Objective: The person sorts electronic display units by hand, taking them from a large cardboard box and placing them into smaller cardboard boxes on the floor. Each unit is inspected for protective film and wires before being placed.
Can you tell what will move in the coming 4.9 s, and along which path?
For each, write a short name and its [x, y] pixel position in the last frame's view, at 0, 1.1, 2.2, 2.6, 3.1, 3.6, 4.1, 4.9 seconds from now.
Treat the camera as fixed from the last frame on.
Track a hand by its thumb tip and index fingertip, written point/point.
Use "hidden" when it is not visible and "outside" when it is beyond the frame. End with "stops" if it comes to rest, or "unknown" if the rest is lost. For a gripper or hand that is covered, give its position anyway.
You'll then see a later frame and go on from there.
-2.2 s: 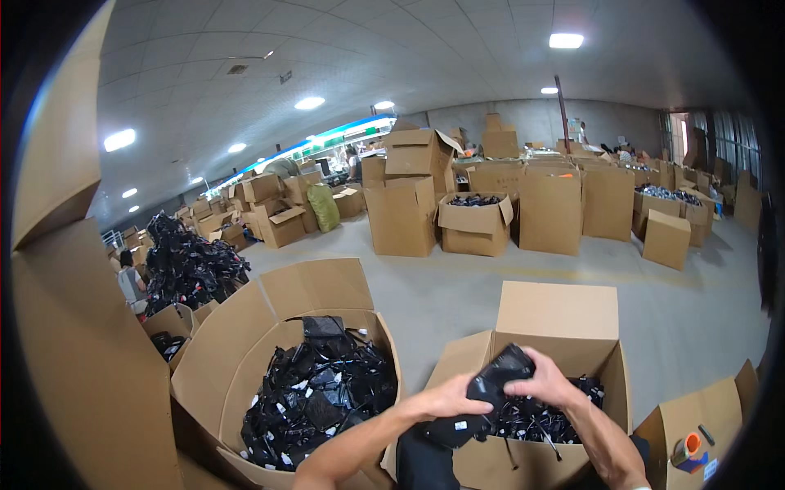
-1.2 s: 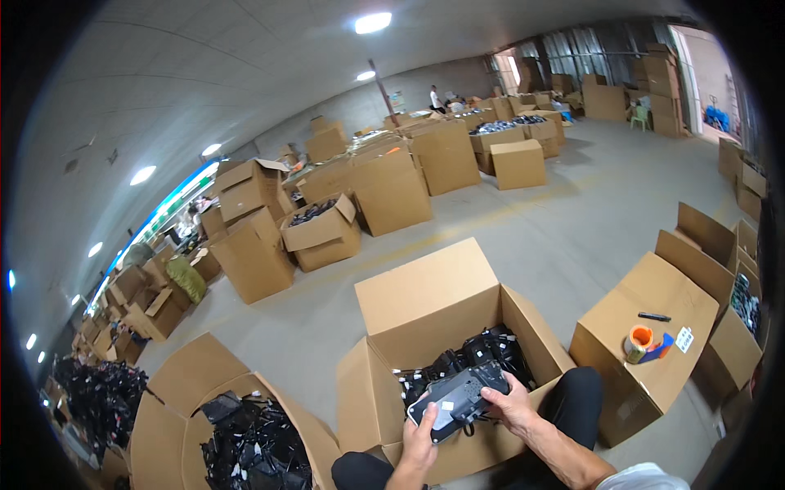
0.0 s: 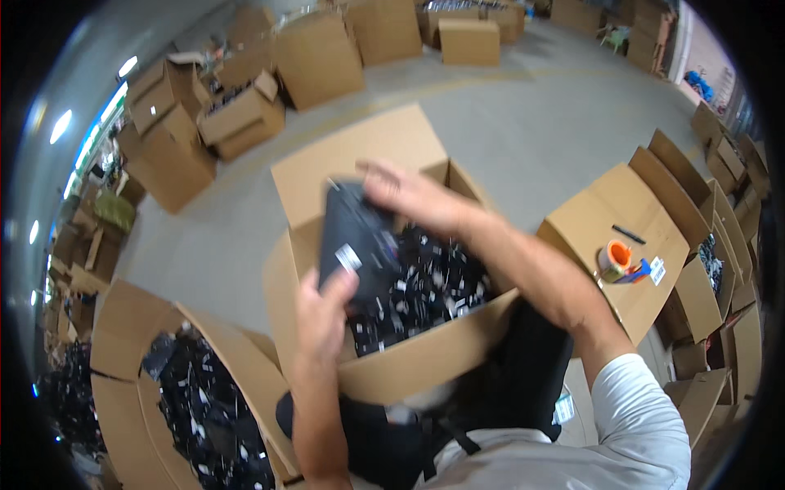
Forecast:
pair of black display units: [358, 243] [360, 273] [346, 289] [341, 296] [341, 296] [341, 296] [341, 296] hidden
black display unit with cable: hidden hidden hidden hidden hidden outside [206, 438] [304, 347]
left hand: [350, 273]/[345, 256] [361, 282]/[362, 286] [362, 264]/[353, 265] [199, 452]/[199, 454] [244, 478]/[229, 474] [180, 481]/[191, 487] [101, 390]/[119, 396] [177, 444]/[170, 446]
right hand: [363, 189]/[364, 165] [403, 286]/[400, 255] [422, 253]/[407, 244] [478, 245]/[466, 233] [466, 264]/[455, 254] [478, 257]/[477, 247] [283, 457]/[213, 386] [330, 332]/[324, 307]

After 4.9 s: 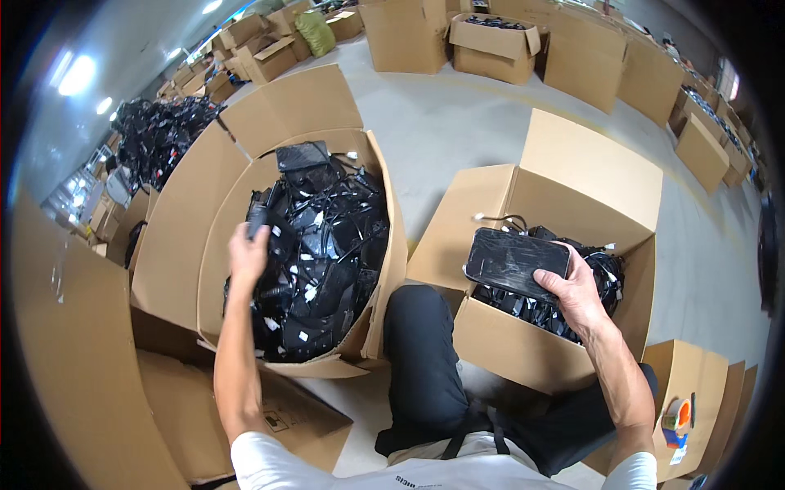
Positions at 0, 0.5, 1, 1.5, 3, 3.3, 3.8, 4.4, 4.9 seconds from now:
black display unit with cable: [516, 262] [520, 231] [593, 254] [590, 249] [502, 229] [521, 239] stops
black display unit with cable: [258, 218] [503, 292] [575, 284] [584, 252] [502, 227] [521, 237] stops
black display unit with cable: hidden hidden hidden hidden hidden hidden hidden [212, 178] [435, 205]
black display unit with cable: hidden hidden hidden hidden hidden hidden hidden [245, 217] [485, 263]
left hand: [265, 227]/[253, 224] [506, 290]/[508, 251] [563, 258]/[555, 231] [591, 264]/[585, 240] [524, 231]/[517, 238] [503, 191]/[498, 188] [275, 297]/[272, 278] [201, 204]/[203, 198] [394, 226]/[391, 201]
right hand: [540, 271]/[544, 248] [538, 246]/[528, 225] [615, 305]/[657, 276] [651, 221]/[648, 206] [527, 260]/[524, 247] [586, 294]/[586, 276] [626, 328]/[628, 312] [581, 314]/[580, 295] [491, 251]/[482, 239]

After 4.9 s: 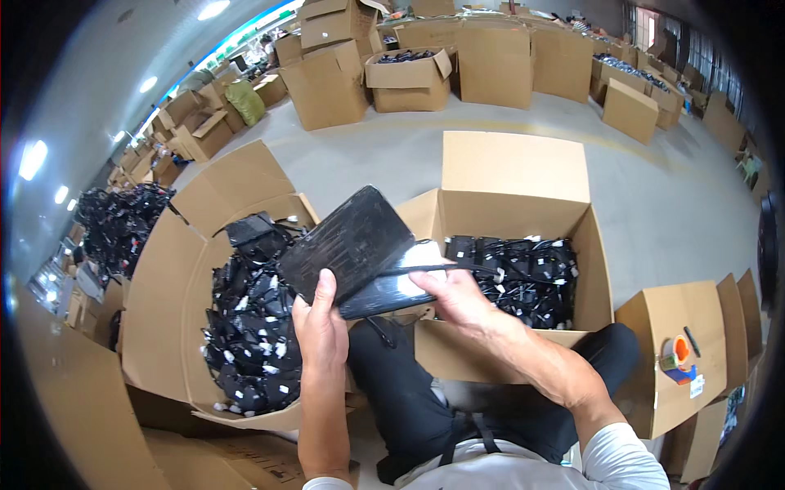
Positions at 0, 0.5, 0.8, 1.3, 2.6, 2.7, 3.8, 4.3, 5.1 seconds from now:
black display unit with cable: [346, 246] [429, 259] [444, 262] [501, 279] [475, 274] [470, 276] [455, 293] stops
black display unit with cable: [395, 282] [492, 244] [473, 259] [506, 291] [478, 273] [472, 275] [454, 291] stops
black display unit with cable: hidden hidden hidden hidden hidden hidden hidden [317, 357] [363, 327]
left hand: [322, 272]/[318, 253] [424, 293]/[410, 276] [458, 294]/[447, 276] [477, 316]/[474, 289] [438, 241]/[438, 242] [444, 241]/[443, 241] [422, 257]/[412, 248] [323, 365]/[312, 349] [317, 307]/[328, 301]
right hand: [414, 272]/[407, 265] [504, 278]/[512, 241] [463, 330]/[474, 286] [545, 259]/[543, 244] [486, 277]/[483, 283] [479, 281]/[475, 288] [484, 305]/[491, 301] [520, 303]/[520, 298] [389, 301]/[384, 284]

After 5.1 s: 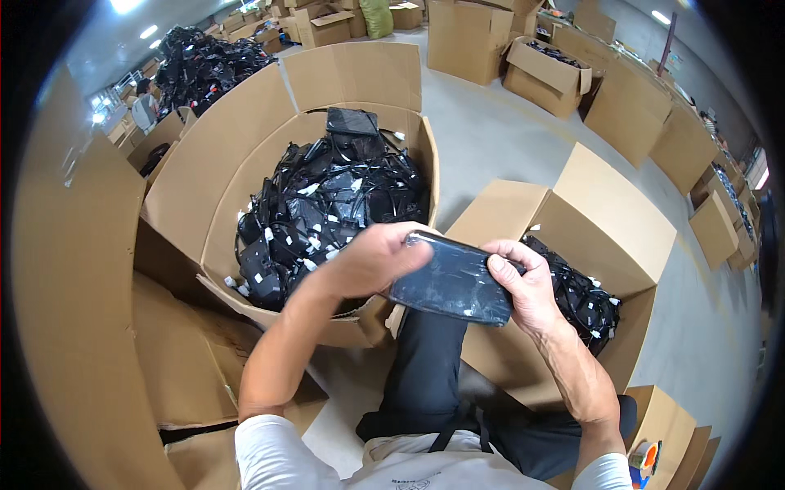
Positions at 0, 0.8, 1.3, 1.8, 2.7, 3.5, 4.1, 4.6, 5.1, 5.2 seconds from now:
black display unit with cable: [450, 278] [609, 287] [625, 269] [652, 287] [653, 233] [543, 281] [525, 283] [509, 284] [509, 284] hidden
black display unit with cable: hidden [360, 244] [492, 149] [604, 269] [632, 231] [534, 292] [522, 287] [509, 282] [509, 282] hidden
black display unit with cable: hidden hidden hidden hidden hidden hidden hidden hidden [313, 211] [380, 198]
left hand: [416, 234]/[424, 233] [363, 236]/[357, 217] [437, 176]/[418, 141] [565, 318]/[545, 263] [548, 257]/[552, 254] [524, 265]/[525, 266] [539, 258]/[539, 256] [322, 224]/[303, 223] [294, 219]/[290, 226] [348, 203]/[345, 211]
right hand: [495, 266]/[487, 246] [587, 311]/[580, 288] [582, 287]/[579, 264] [567, 352]/[584, 308] [634, 252]/[623, 244] [524, 320]/[517, 319] [512, 315]/[514, 318] [542, 314]/[543, 323] [538, 293]/[535, 288] [518, 278]/[510, 264]

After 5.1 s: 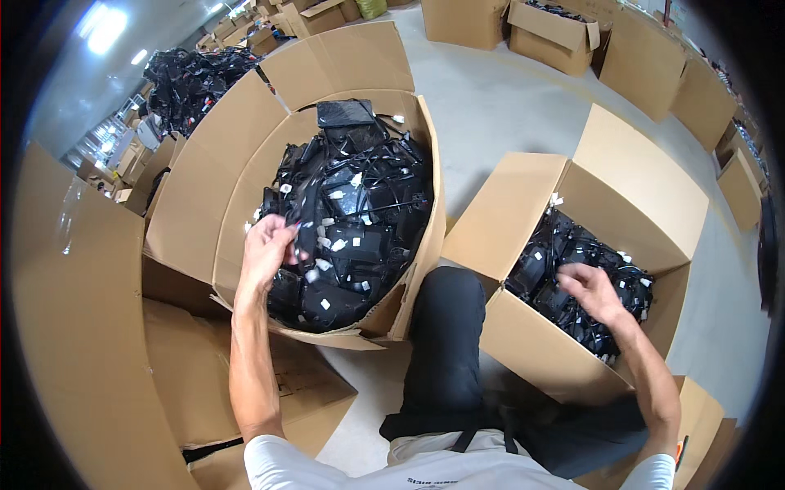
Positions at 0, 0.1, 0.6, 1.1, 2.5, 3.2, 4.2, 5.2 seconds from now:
black display unit with cable: [307, 220] [366, 202] [579, 283] [604, 292] [554, 362] [684, 262] [587, 300] [546, 299]
black display unit with cable: hidden hidden [339, 208] [518, 252] [556, 355] [681, 262] [588, 299] [546, 296]
left hand: [288, 231]/[285, 240] [331, 213]/[330, 223] [347, 234]/[344, 224] [476, 233]/[468, 231] [534, 313]/[532, 301] [624, 282]/[635, 211] [536, 296]/[543, 282] [272, 238]/[258, 231]
right hand: [559, 281]/[556, 275] [532, 273]/[524, 253] [585, 293]/[577, 281] [580, 300]/[583, 279] [544, 371]/[569, 324] [675, 286]/[660, 257] [571, 308]/[568, 310] [607, 304]/[612, 299]

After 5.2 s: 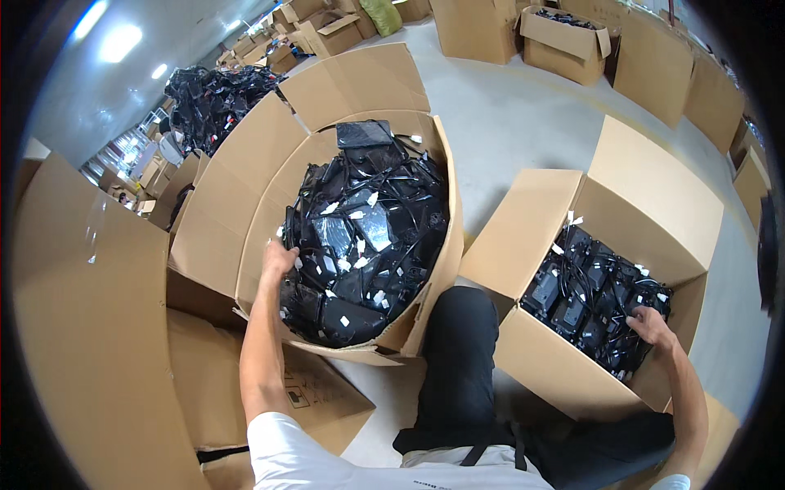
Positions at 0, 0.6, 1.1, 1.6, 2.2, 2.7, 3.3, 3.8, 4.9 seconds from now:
black display unit with cable: [290, 229] [296, 223] [282, 217] [361, 241] [380, 239] [375, 248] [393, 290] [528, 291] [561, 341]
black display unit with cable: hidden hidden [301, 223] [375, 254] [432, 251] [481, 274] [509, 324] [571, 284] [572, 309]
left hand: [305, 250]/[291, 242] [317, 235]/[294, 221] [277, 226]/[269, 218] [328, 244]/[339, 223] [374, 254]/[352, 234] [360, 271]/[351, 238] [370, 318]/[356, 266] [468, 315]/[461, 264] [542, 322]/[532, 278]
right hand: [631, 323]/[636, 318] [622, 359]/[627, 350] [621, 346]/[627, 340] [442, 272]/[419, 234] [428, 272]/[419, 241] [505, 278]/[468, 272] [538, 327]/[542, 312] [521, 350]/[548, 284] [626, 309]/[612, 305]

